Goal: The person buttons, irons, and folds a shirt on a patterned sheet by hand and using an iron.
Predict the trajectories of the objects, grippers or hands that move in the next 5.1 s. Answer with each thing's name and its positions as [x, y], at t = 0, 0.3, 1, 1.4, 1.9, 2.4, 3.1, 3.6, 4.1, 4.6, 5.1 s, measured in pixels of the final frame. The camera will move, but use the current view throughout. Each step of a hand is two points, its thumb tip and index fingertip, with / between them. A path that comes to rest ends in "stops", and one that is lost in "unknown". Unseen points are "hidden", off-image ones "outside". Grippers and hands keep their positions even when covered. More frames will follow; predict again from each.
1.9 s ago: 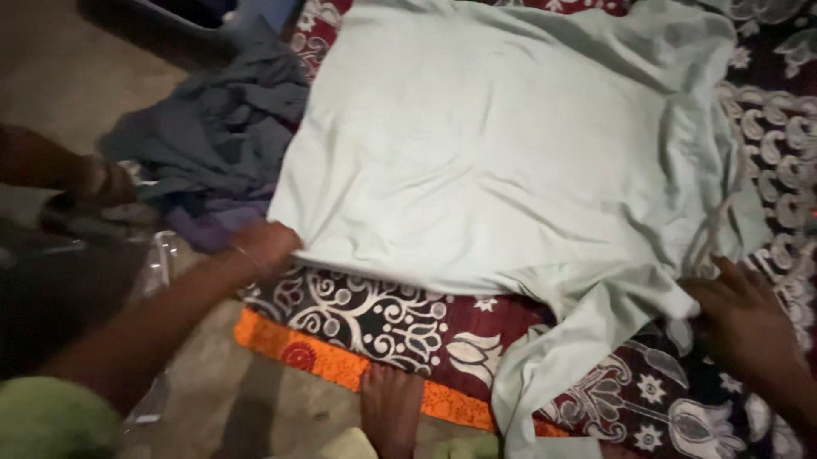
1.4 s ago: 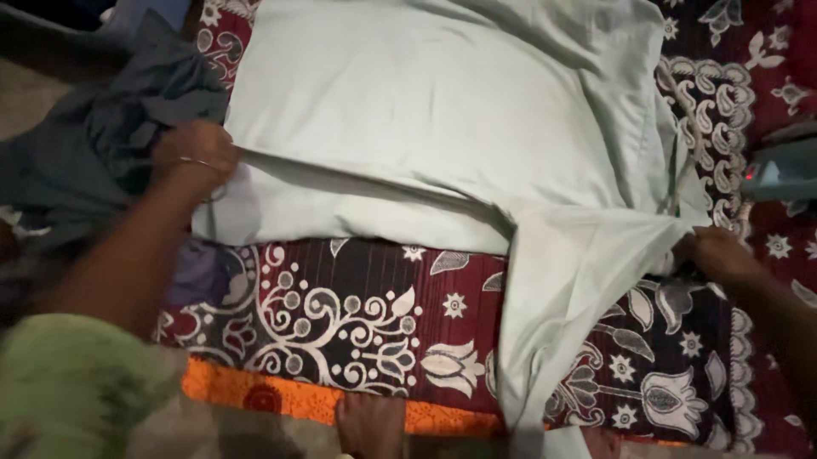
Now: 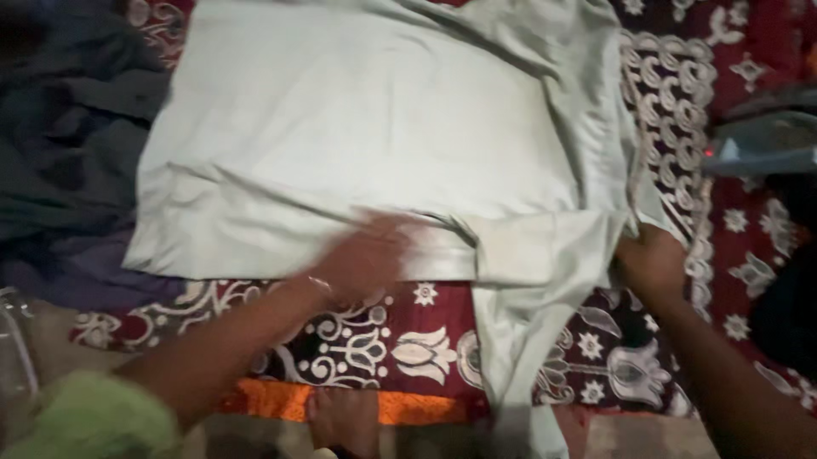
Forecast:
pale green long-sleeved shirt: [396, 147] [393, 147] [418, 146] [411, 143] [420, 150] [427, 150] [431, 156] [424, 147] [429, 139] [407, 151] [416, 147]
left hand: [400, 271]/[419, 239] [526, 364]/[545, 362] [330, 10]/[334, 10] [430, 157]/[419, 131] [487, 89]/[486, 85] [364, 130]/[360, 132] [372, 187]/[364, 147] [255, 159]/[263, 172] [308, 131]/[313, 140] [298, 126]/[303, 137] [251, 219]/[257, 224]
right hand: [616, 234]/[630, 243] [612, 229]/[628, 235] [620, 226]/[633, 229] [630, 229]/[657, 204] [572, 231]/[589, 228] [579, 233]/[595, 219] [572, 235]/[584, 223] [523, 233]/[532, 216] [354, 203]/[372, 152] [540, 155]/[539, 150] [550, 283]/[531, 259]

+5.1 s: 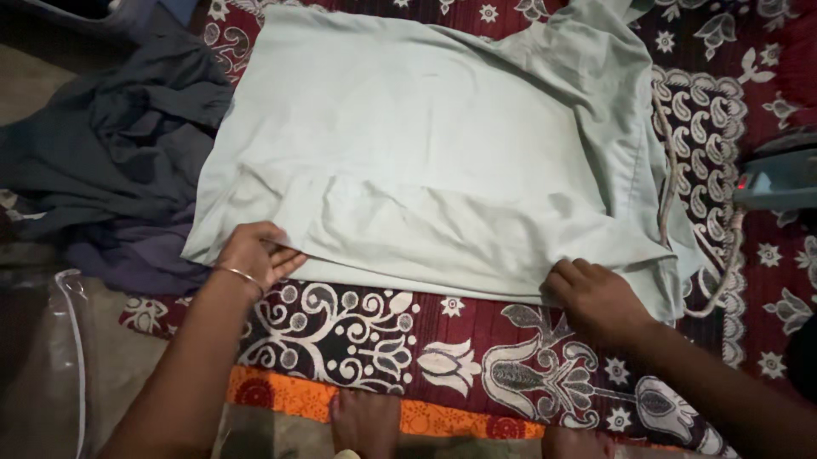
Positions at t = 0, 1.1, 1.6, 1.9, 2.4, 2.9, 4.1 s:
pale green long-sleeved shirt: [440, 166] [424, 166] [421, 173] [431, 182] [448, 168] [448, 191] [455, 184]
left hand: [279, 226]/[284, 231] [392, 190]/[379, 158] [480, 66]/[493, 6] [438, 24]/[444, 20] [366, 31]/[380, 17] [281, 113]/[284, 110] outside
right hand: [569, 308]/[550, 282] [557, 143]/[572, 136] [595, 68]/[608, 81] [666, 76]/[667, 85] [560, 71]/[558, 9] [587, 147]/[574, 138] [662, 114]/[675, 112]

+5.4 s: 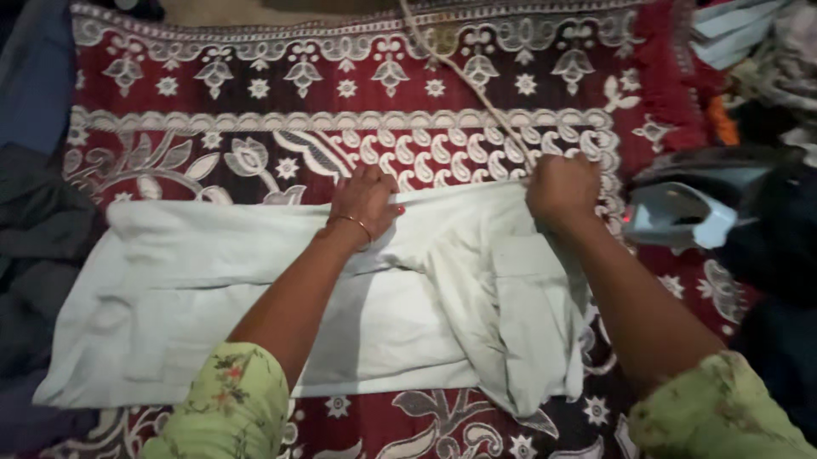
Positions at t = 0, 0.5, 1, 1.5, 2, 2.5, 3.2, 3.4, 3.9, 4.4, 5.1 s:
pale green long-sleeved shirt: [338, 300] [365, 299] [367, 293] [343, 283] [346, 282] [355, 313] [356, 294] [353, 298] [348, 290] [343, 285] [341, 301]
left hand: [397, 211]/[391, 194] [229, 231]/[218, 218] [258, 195]/[258, 163] [458, 262]/[440, 228] [552, 273]/[552, 195] [484, 227]/[490, 198] [188, 299]/[188, 277] [179, 335]/[210, 307] [327, 291]/[317, 276] [400, 335]/[399, 300] [349, 280]/[358, 265]
right hand: [534, 181]/[544, 177] [496, 204]/[509, 192] [479, 204]/[489, 164] [576, 215]/[564, 185] [570, 275]/[612, 241] [563, 235]/[549, 188] [523, 239]/[524, 229] [492, 237]/[491, 221] [491, 319]/[470, 281] [471, 292]/[469, 279] [418, 256]/[402, 222]

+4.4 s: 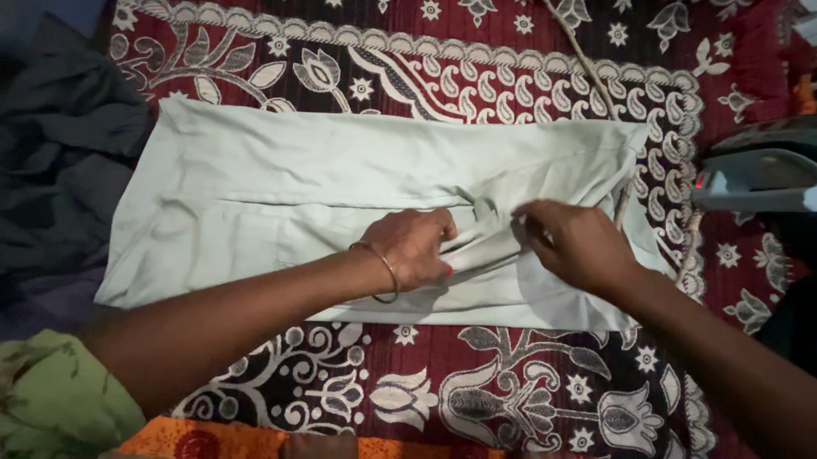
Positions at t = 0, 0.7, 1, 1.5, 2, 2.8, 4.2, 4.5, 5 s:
pale green long-sleeved shirt: [389, 219] [396, 232] [394, 231] [401, 234] [415, 228] [403, 226] [376, 229] [383, 216] [409, 224]
light blue electric iron: [760, 176] [760, 176] [760, 176] [760, 176] [760, 176] [760, 176] [760, 176] [760, 176] outside
left hand: [449, 274]/[445, 240] [410, 211]/[415, 198] [399, 237]/[397, 203] [245, 141]/[256, 158] [249, 168]/[234, 178] [344, 212]/[315, 150] [478, 130]/[476, 123] [501, 192]/[504, 153] [470, 270]/[457, 207]
right hand: [524, 237]/[520, 225] [483, 193]/[465, 156] [500, 208]/[509, 202] [550, 132]/[558, 151] [560, 149]/[576, 159] [487, 248]/[489, 239] [472, 311]/[452, 265] [530, 255]/[539, 229] [782, 149]/outside

